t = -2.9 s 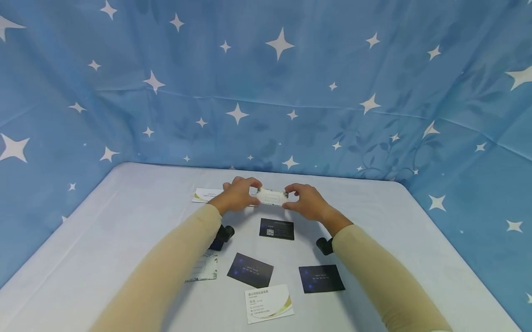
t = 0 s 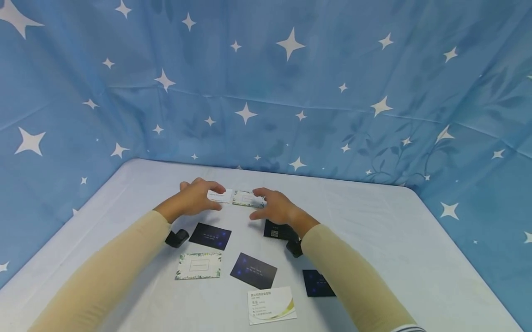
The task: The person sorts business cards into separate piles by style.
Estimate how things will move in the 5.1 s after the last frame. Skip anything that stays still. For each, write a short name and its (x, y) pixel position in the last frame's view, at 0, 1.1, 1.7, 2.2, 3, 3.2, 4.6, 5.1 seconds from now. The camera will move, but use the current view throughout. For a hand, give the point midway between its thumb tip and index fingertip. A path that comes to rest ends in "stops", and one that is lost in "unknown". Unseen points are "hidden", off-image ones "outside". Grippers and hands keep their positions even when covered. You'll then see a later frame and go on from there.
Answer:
white card with leafy border: (199, 266) (199, 270) (199, 273) (202, 264) (234, 221) (240, 212) (250, 199) (250, 198)
left hand: (227, 200) (196, 267) (195, 270) (197, 260) (223, 218) (231, 209) (245, 197) (244, 196)
right hand: (254, 204) (217, 261) (217, 262) (217, 259) (250, 219) (257, 210) (265, 199) (265, 198)

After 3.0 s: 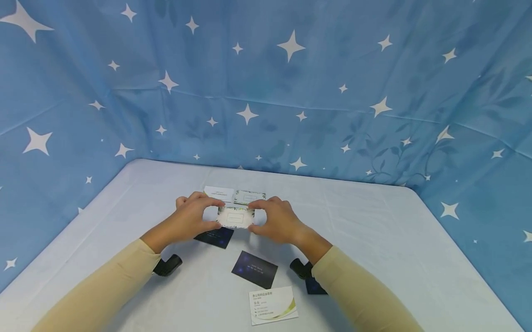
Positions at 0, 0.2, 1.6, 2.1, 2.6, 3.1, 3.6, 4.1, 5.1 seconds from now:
white card with leafy border: (236, 217) (242, 209) (252, 198) (252, 196) (253, 195) stops
black card with QR code: (281, 229) (281, 229) (281, 229) (281, 229) (281, 229) (281, 229) (281, 229) (284, 228) (287, 213)
left hand: (225, 216) (233, 208) (246, 196) (245, 196) (245, 195) (252, 191) (272, 213) (276, 227) (278, 212)
right hand: (252, 217) (259, 209) (267, 198) (266, 198) (266, 198) (269, 193) (289, 213) (297, 230) (302, 214)

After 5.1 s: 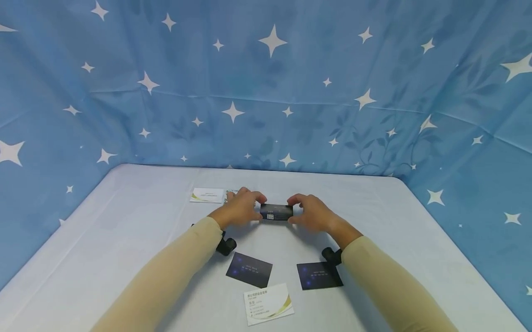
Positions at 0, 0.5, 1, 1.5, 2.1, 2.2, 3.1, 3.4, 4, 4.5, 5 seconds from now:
black card with QR code: (276, 212) (275, 198) (274, 199) (274, 200) (274, 200) (274, 200) (274, 200) (274, 200) (274, 200) hidden hidden
dark blue starry card: (249, 270) (249, 270) (249, 270) (249, 270) (249, 270) (249, 270) (254, 256) (256, 245) (268, 213) (275, 200) (274, 201)
left hand: (268, 211) (267, 199) (267, 199) (266, 199) (248, 244) (245, 253) (245, 258) (248, 246) (263, 214) (270, 200) (269, 200)
right hand: (292, 212) (290, 198) (289, 199) (288, 198) (276, 229) (274, 235) (268, 254) (272, 247) (286, 214) (291, 201) (290, 201)

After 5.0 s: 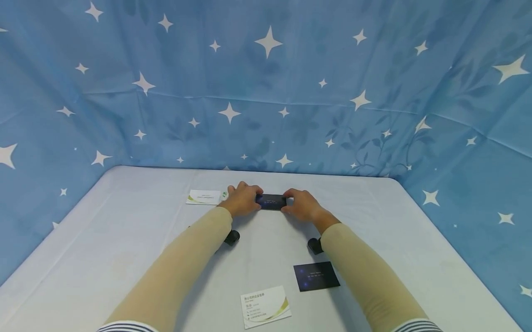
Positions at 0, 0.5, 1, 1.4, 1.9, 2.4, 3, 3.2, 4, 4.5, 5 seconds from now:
dark blue starry card: (205, 242) (205, 242) (205, 242) (205, 242) (205, 242) (205, 242) (199, 242) (203, 240) (246, 226) (263, 212) (268, 201)
left hand: (266, 201) (265, 201) (265, 200) (258, 198) (228, 218) (202, 237) (200, 238) (203, 236) (237, 225) (257, 210) (263, 203)
right hand: (286, 202) (286, 202) (286, 202) (284, 202) (264, 217) (231, 233) (217, 240) (221, 238) (262, 223) (280, 211) (284, 203)

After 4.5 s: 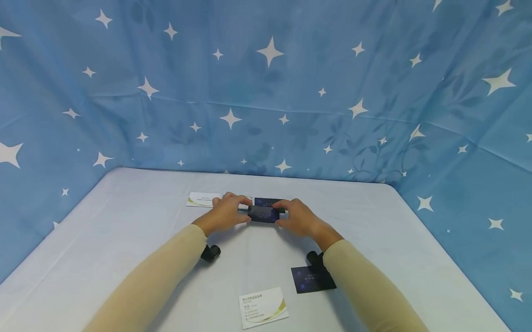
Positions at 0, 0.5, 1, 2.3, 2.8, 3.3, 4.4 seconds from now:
dark blue starry card: (263, 214) (268, 205) stops
left hand: (256, 213) (262, 207) (263, 204) (265, 206) (265, 205) (265, 205) (296, 253)
right hand: (278, 215) (283, 207) (283, 205) (286, 203) (286, 202) (285, 203) (308, 249)

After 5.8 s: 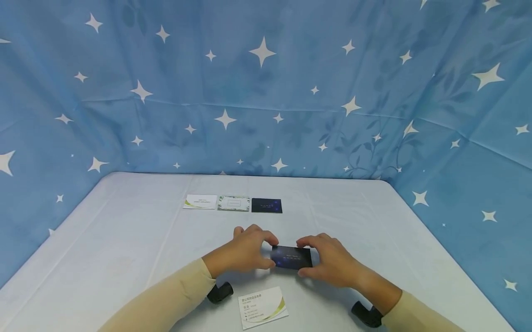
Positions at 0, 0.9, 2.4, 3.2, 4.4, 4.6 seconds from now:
dark blue starry card: (291, 257) (245, 219) (213, 200) (253, 203) (267, 205) (267, 205)
left hand: (280, 257) (235, 218) (203, 198) (244, 201) (260, 204) (259, 204)
right hand: (301, 259) (264, 220) (228, 198) (268, 201) (283, 203) (282, 204)

